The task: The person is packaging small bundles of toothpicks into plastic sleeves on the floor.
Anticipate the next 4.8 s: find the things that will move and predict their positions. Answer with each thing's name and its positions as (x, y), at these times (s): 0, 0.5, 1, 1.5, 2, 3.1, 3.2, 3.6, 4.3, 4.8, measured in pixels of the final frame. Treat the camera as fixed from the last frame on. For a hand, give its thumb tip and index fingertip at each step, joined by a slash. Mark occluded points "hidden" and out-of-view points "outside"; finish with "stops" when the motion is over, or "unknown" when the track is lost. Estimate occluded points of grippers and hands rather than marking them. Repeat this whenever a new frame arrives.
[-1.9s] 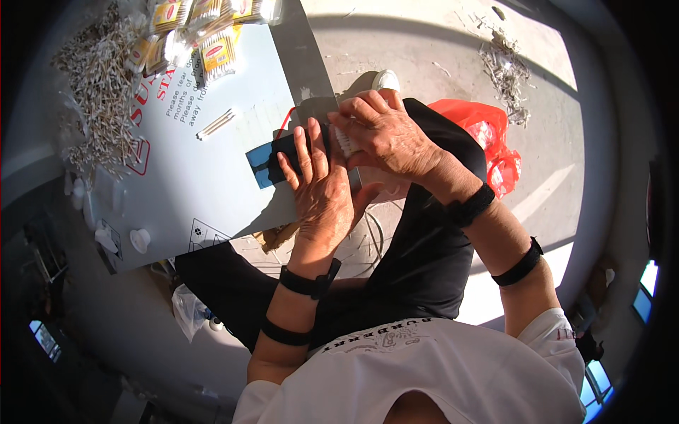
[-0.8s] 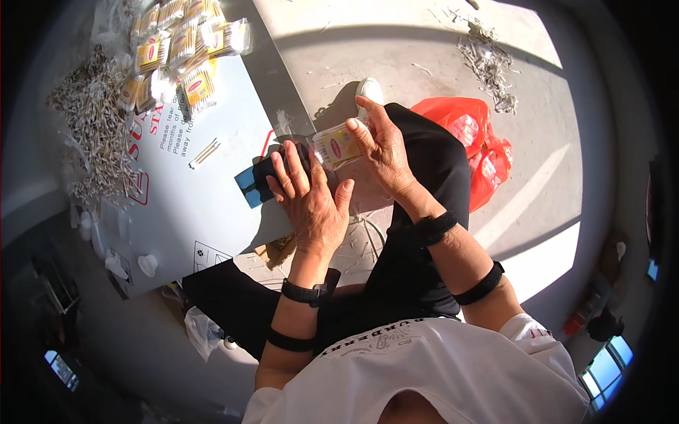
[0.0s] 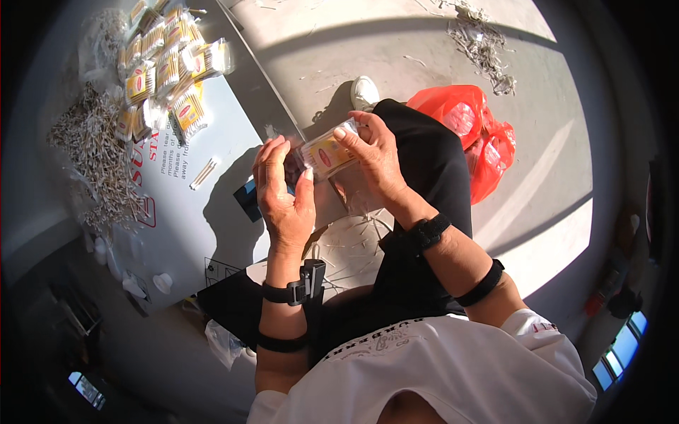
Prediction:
clear packet of cotton swabs with yellow label: (329, 152) (334, 151) (327, 154) (322, 153) (316, 154) (320, 154) (321, 151) (314, 154) (331, 148) (330, 146)
left hand: (308, 173)/(291, 141) (336, 146)/(344, 121) (334, 140)/(337, 116) (288, 160)/(269, 133) (284, 168)/(273, 156) (298, 165)/(275, 147) (295, 163)/(275, 144) (285, 168)/(273, 150) (362, 186)/(309, 138) unknown
right hand: (340, 127)/(345, 122) (335, 152)/(335, 153) (332, 146)/(332, 150) (328, 129)/(333, 132) (321, 126)/(328, 131) (327, 133)/(328, 128) (320, 150)/(322, 141) (314, 148)/(315, 147) (373, 120)/(316, 120) (388, 120)/(319, 118)

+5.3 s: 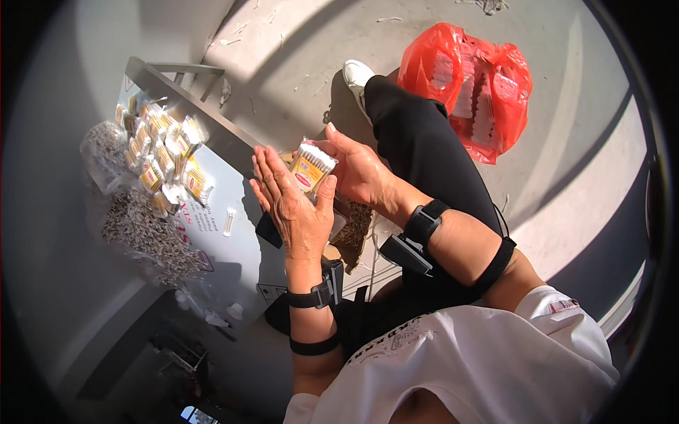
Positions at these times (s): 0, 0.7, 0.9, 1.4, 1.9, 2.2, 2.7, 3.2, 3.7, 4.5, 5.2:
clear packet of cotton swabs with yellow label: (310, 169) (308, 169) (308, 167) (306, 169) (308, 171) (304, 176) (301, 180) (311, 167) (327, 184) (309, 222) (294, 236)
blue patterned flat strip: (279, 219) (279, 219) (279, 219) (279, 219) (279, 219) (279, 219) (279, 219) (281, 203) (292, 178) (290, 192) (290, 192)
left hand: (335, 175)/(268, 148) (337, 181)/(281, 162) (334, 181)/(278, 165) (332, 189)/(281, 174) (332, 190)/(281, 175) (280, 218)/(256, 202) (275, 210)/(260, 198) (286, 196)/(274, 188) (321, 212)/(302, 187) (303, 246)/(295, 249) (295, 236)/(289, 236)
right hand: (328, 123)/(300, 145) (306, 140)/(291, 149) (311, 133)/(294, 145) (319, 164)/(325, 162) (306, 140)/(305, 155) (297, 135)/(294, 144) (288, 149)/(305, 148) (312, 124)/(326, 133) (303, 154)/(308, 165) (293, 201)/(298, 206) (303, 238)/(297, 235)

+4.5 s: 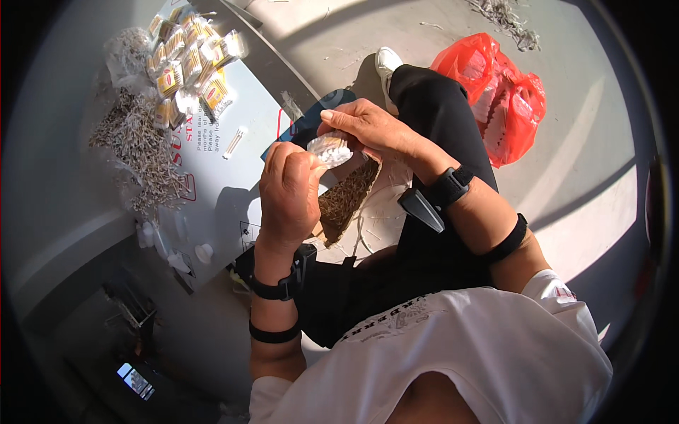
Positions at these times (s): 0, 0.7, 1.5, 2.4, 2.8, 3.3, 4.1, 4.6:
clear packet of cotton swabs with yellow label: (331, 148) (306, 165) (306, 161) (291, 154) (303, 158) (307, 158) (310, 165) (302, 173)
left hand: (320, 168)/(314, 165) (304, 168)/(301, 164) (287, 158)/(287, 156) (273, 152)/(272, 152) (313, 187)/(314, 187) (316, 188)/(313, 185) (300, 170)/(294, 150) (290, 182)/(287, 175)
right hand: (320, 125)/(320, 137) (316, 167)/(313, 160) (301, 148)/(302, 144) (287, 146)/(291, 139) (335, 185)/(329, 176) (341, 185)/(329, 173) (337, 185)/(329, 173) (317, 163)/(317, 159)

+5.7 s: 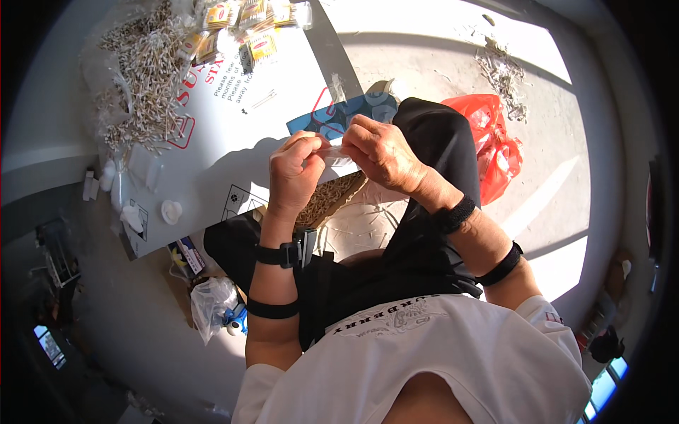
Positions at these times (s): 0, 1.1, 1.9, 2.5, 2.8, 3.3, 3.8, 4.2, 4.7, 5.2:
clear packet of cotton swabs with yellow label: (334, 155) (334, 143) (327, 159) (322, 168) (332, 201) (343, 235) (344, 246) stops
left hand: (316, 156)/(322, 146) (309, 146)/(312, 138) (317, 182)/(316, 172) (337, 171)/(329, 156) (356, 208)/(341, 185) (372, 241)/(360, 223) (375, 252)/(364, 238) (375, 256)/(364, 244) stops
right hand: (346, 150)/(352, 145) (356, 139)/(353, 132) (353, 185)/(353, 176) (359, 201)/(359, 195) (365, 220)/(369, 216) (366, 239)/(371, 234) (365, 248)/(370, 242) (362, 248)/(370, 243) stops

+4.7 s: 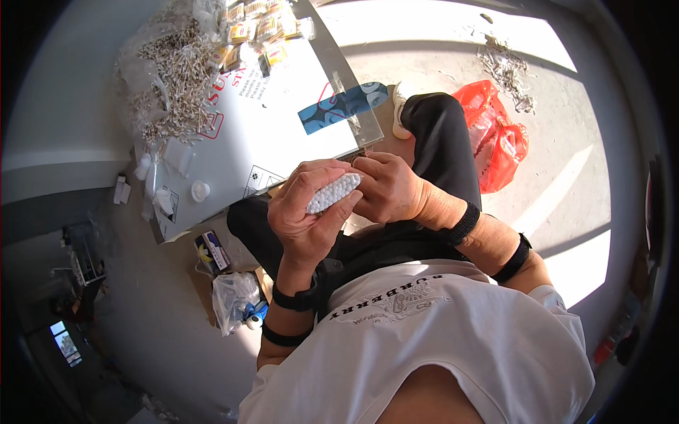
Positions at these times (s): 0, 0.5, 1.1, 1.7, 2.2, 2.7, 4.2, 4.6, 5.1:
clear packet of cotton swabs with yellow label: (333, 193) (334, 192) (334, 191) (314, 186) (315, 188) (315, 185) (334, 192) (333, 192) (320, 180)
left hand: (357, 189)/(345, 173) (357, 190)/(343, 174) (357, 188)/(343, 172) (322, 171)/(304, 147) (317, 166)/(304, 148) (326, 172)/(307, 144) (355, 192)/(342, 176) (357, 192)/(343, 172) (318, 179)/(319, 157)
right hand: (356, 202)/(361, 194) (355, 201)/(359, 193) (355, 200)/(361, 194) (352, 200)/(348, 187) (354, 205)/(344, 190) (358, 202)/(351, 189) (356, 203)/(366, 196) (353, 204)/(366, 195) (352, 183)/(368, 174)

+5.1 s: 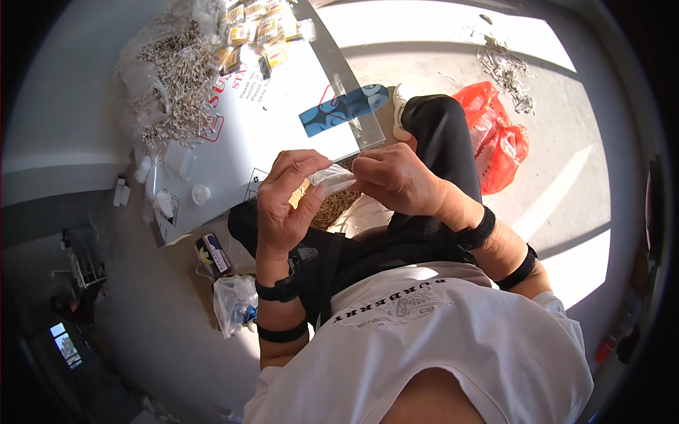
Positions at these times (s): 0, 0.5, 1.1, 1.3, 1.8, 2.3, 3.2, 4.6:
clear packet of cotton swabs with yellow label: (323, 184) (341, 184) (335, 183) (332, 179) (329, 134) (327, 132) (329, 132) (318, 144)
left hand: (320, 184)/(321, 161) (324, 180)/(326, 175) (311, 169)/(310, 168) (319, 146)/(320, 144) (350, 156)/(332, 123) (355, 148)/(326, 120) (303, 139)/(292, 139) (318, 154)/(309, 131)
right hand: (354, 187)/(370, 177) (347, 178)/(356, 168) (358, 166)/(361, 162) (338, 159)/(342, 158) (347, 130)/(349, 135) (345, 131)/(349, 135) (344, 131)/(347, 137) (333, 155)/(322, 131)

